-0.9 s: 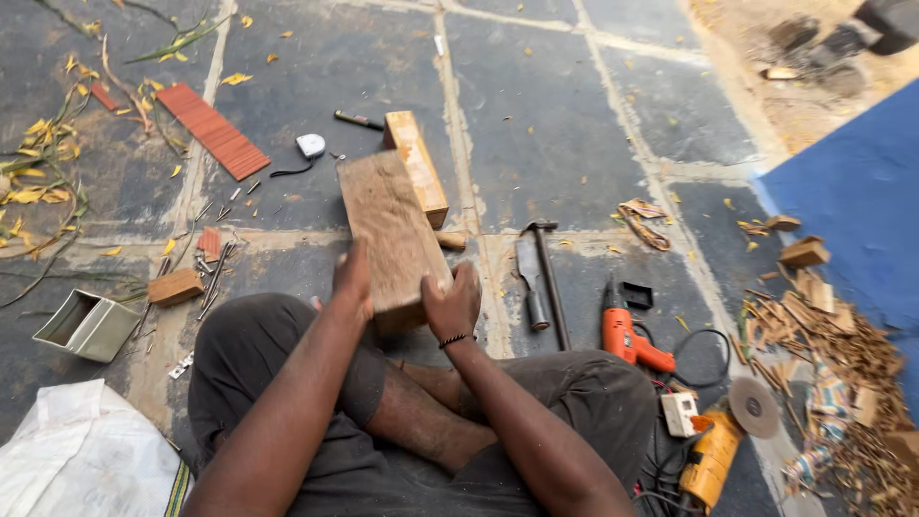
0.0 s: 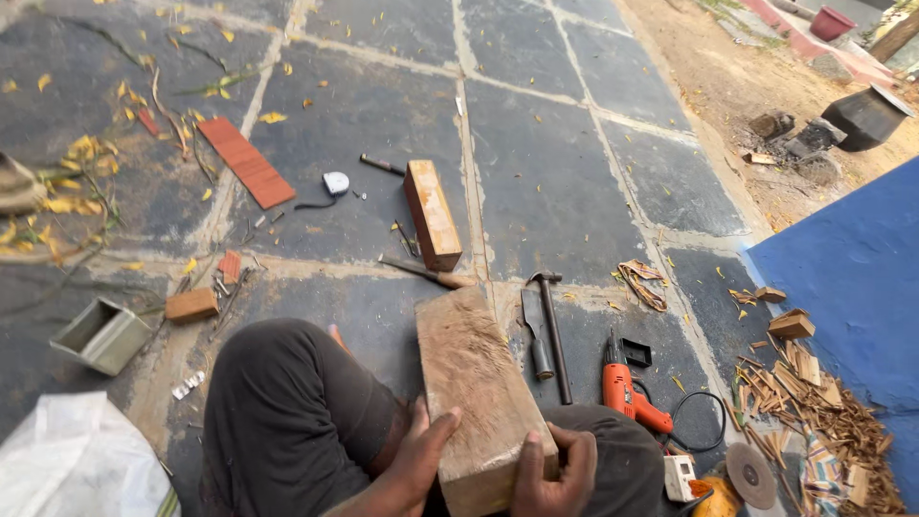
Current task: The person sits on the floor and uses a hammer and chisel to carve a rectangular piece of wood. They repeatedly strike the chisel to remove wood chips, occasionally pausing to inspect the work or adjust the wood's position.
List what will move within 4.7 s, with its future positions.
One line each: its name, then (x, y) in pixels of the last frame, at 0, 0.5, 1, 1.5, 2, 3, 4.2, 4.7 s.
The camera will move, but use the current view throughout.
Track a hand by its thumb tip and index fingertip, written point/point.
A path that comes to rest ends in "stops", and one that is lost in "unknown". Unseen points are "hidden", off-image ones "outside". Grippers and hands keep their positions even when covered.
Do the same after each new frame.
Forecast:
large rough wooden block: (481, 395) (455, 332) (443, 314) (446, 330) stops
yellow wood block with red laminate side: (432, 214) (432, 214) (432, 214) (432, 214) (432, 214) (432, 214) (432, 214) (448, 172)
white tape measure: (335, 182) (335, 182) (335, 182) (335, 182) (335, 182) (335, 182) (195, 307) (195, 291)
wooden-handled chisel: (427, 271) (427, 271) (427, 271) (430, 202) (426, 214) hidden hidden (269, 277)
left hand: (452, 403)/(441, 383) (435, 339)/(412, 324) (444, 344)/(406, 331) (412, 264)/(418, 230) (408, 263)/(412, 262) (359, 235)/(363, 227) (251, 319)/(245, 315) (421, 234)/(394, 202)
right hand: (535, 428)/(546, 429) (500, 372)/(509, 378) (455, 367)/(476, 349) (438, 357)/(445, 323) (414, 379)/(438, 329) (421, 373)/(445, 330) (410, 401)/(434, 354) (425, 386)/(448, 344)

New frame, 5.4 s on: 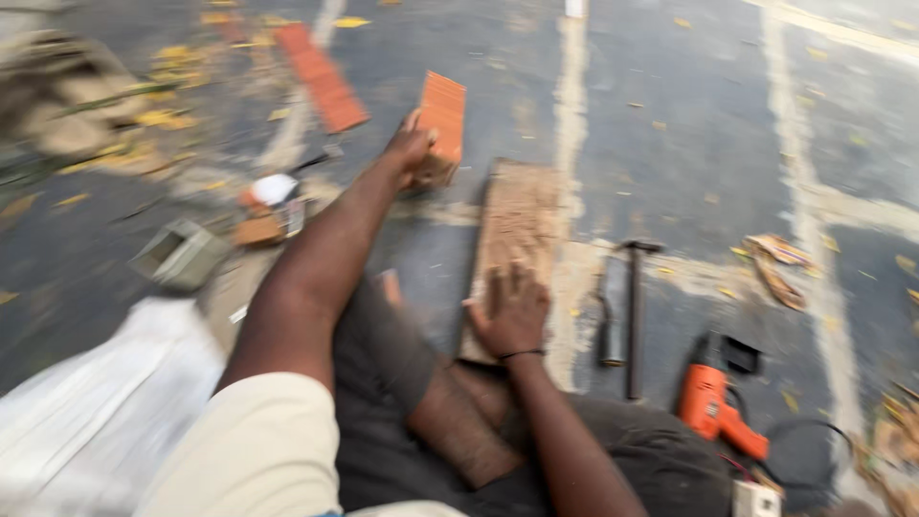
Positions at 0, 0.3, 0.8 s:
yellow wood block with red laminate side: (439, 126) (220, 166) (18, 342)
left hand: (428, 133)/(411, 105) (241, 165)/(198, 170) (148, 219)/(96, 271)
right hand: (468, 304)/(496, 265) (459, 316)/(481, 274) (468, 323)/(485, 281)

